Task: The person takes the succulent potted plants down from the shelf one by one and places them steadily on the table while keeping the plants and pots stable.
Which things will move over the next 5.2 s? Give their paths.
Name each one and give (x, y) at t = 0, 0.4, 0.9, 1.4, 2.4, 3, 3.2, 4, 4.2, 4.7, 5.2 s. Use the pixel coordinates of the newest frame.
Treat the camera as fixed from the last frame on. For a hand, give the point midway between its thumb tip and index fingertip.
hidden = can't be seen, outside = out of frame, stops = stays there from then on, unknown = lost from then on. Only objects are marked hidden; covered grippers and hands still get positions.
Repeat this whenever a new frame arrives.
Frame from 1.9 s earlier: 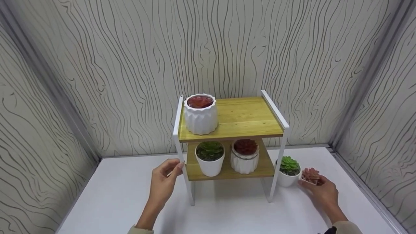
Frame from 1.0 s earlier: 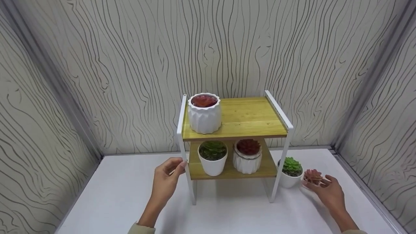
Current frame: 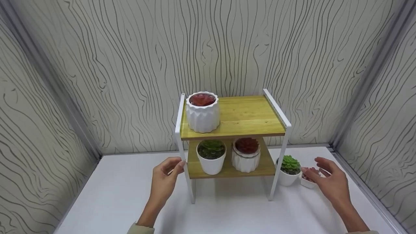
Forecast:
left hand: (190, 167) (189, 168) (185, 163) (179, 151) (174, 121) (184, 116) (187, 114) (201, 116) (206, 117) (211, 117) (213, 116)
right hand: (314, 168) (303, 164) (293, 163) (290, 165) (287, 163) (284, 161) stops

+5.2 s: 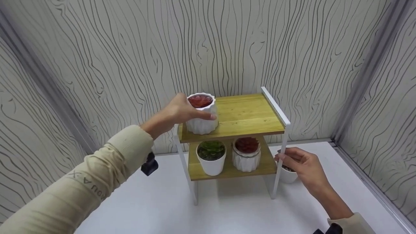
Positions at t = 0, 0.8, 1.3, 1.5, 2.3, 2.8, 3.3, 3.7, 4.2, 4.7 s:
white faceted pot with red succulent: (202, 112) (202, 112) (202, 112) (201, 112) (203, 112) (202, 112) (202, 107) (202, 111) (201, 118) (202, 137)
left hand: (211, 117) (212, 117) (210, 117) (210, 117) (212, 118) (212, 118) (214, 114) (214, 118) (212, 124) (213, 143)

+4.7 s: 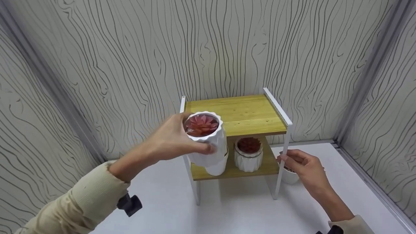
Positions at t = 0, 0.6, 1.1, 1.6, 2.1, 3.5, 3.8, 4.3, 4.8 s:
white faceted pot with red succulent: (205, 136) (198, 159) (194, 173) (188, 180) (185, 187) (171, 186) (168, 183) (172, 178) (172, 178)
left hand: (216, 142) (209, 164) (205, 178) (201, 185) (198, 194) (181, 191) (177, 187) (180, 181) (178, 179)

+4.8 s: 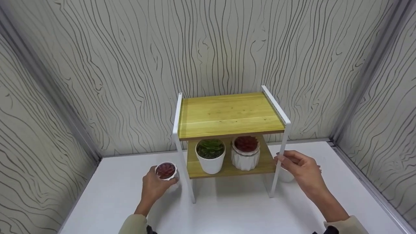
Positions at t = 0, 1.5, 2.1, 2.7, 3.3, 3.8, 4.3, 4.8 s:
left hand: (174, 177) (177, 180) (176, 181) (173, 181) (174, 182) (183, 181) (188, 176) (190, 170)

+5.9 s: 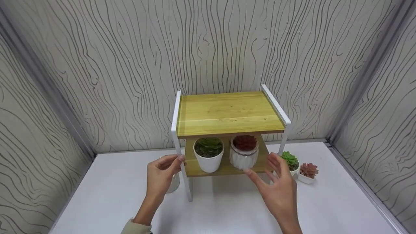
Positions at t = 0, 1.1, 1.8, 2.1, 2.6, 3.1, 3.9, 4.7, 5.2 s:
white ribbed pot with twine and red succulent: (244, 152) (244, 152) (245, 151) (245, 150) (245, 149) (245, 150) (247, 149) (247, 154) (249, 160)
right hand: (264, 165) (252, 158) (250, 155) (249, 152) (248, 151) (247, 151) (250, 147) (251, 156) (250, 161)

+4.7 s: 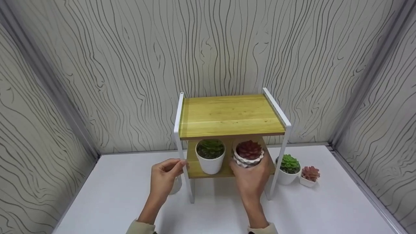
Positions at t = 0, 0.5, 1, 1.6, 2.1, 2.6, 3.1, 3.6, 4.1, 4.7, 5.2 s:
white ribbed pot with twine and red succulent: (248, 156) (250, 161) (258, 170) (273, 182) (285, 191) (299, 200) (308, 198) (311, 197) (308, 198) stops
right hand: (252, 158) (251, 163) (259, 172) (273, 184) (287, 194) (301, 202) (311, 200) (314, 199) (310, 198) stops

